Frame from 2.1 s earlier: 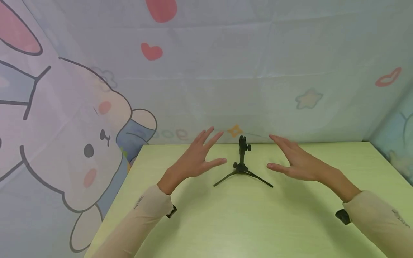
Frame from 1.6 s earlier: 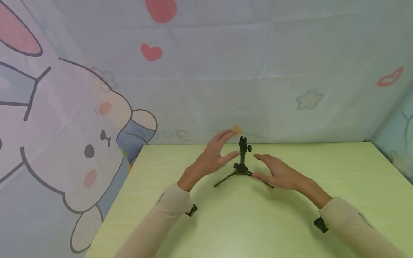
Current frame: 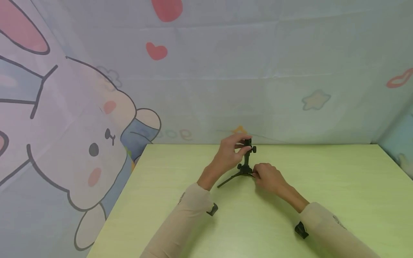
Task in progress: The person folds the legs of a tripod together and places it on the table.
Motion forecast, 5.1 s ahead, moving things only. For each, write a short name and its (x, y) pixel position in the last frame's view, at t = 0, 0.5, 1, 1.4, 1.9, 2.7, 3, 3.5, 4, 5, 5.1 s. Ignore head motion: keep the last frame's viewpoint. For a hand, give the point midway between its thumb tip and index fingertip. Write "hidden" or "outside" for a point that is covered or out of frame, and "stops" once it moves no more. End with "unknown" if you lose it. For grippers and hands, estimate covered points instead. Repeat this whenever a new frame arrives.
right hand: (250, 173) (251, 172) (250, 167) (251, 167) (251, 169) (251, 165) (251, 164) (250, 165) (250, 165) (248, 168) (249, 171)

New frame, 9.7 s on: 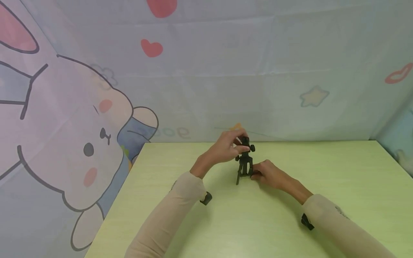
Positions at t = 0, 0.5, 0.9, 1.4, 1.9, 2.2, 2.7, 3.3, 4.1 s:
left hand: (245, 145) (245, 144) (246, 145) (249, 145) (250, 146) (247, 144) (248, 145) (247, 144) (236, 147)

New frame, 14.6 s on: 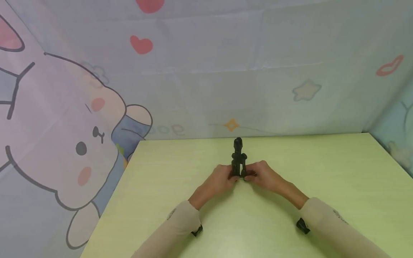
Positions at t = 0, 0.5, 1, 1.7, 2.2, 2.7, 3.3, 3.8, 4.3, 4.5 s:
left hand: (235, 174) (231, 175) (232, 173) (232, 173) (231, 174) (232, 174) (233, 173) (235, 174) (236, 146) (238, 143)

